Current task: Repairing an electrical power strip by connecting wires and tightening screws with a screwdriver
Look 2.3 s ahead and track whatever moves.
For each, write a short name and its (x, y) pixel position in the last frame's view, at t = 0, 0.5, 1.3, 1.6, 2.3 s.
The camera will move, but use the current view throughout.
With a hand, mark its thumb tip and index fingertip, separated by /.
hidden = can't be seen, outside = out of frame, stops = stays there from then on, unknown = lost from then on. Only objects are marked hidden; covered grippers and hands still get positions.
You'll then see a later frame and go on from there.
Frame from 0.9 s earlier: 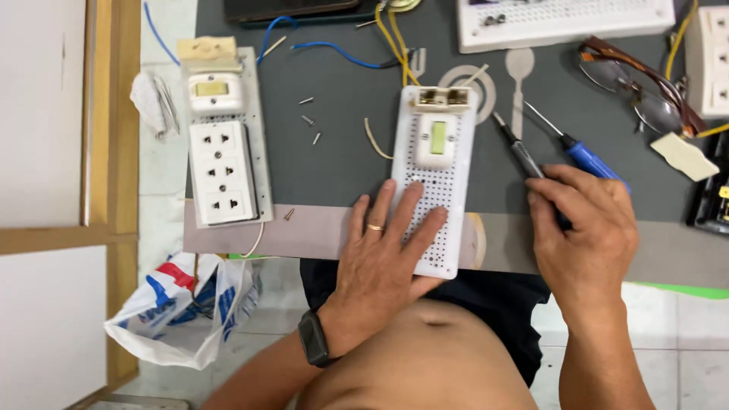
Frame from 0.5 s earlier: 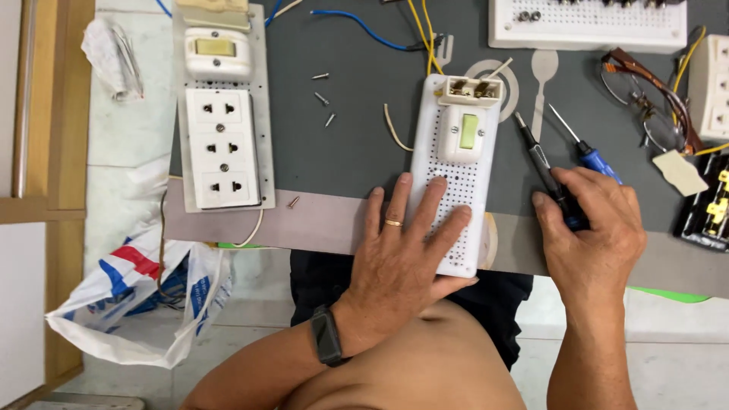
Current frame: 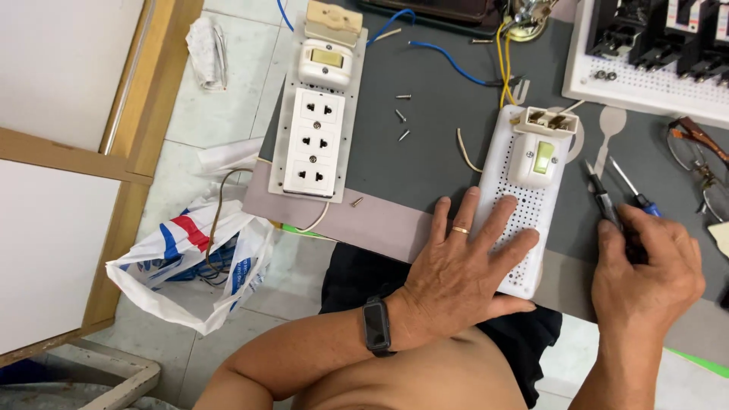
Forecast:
black socket base with brass contacts: outside outside outside outside (630, 228)
black screwdriver with blue end: (609, 213) (609, 213) (594, 221) (588, 224) (535, 203)
white perforated board with switch and fuse holder: (522, 202) (522, 202) (522, 202) (522, 202) (513, 166)
left hand: (529, 309)/(526, 234) (479, 242)/(481, 193) outside (619, 326)/(683, 304) (564, 278)/(580, 252)
right hand: (612, 225)/(623, 208) (615, 221)/(630, 213) outside outside (703, 243)/outside

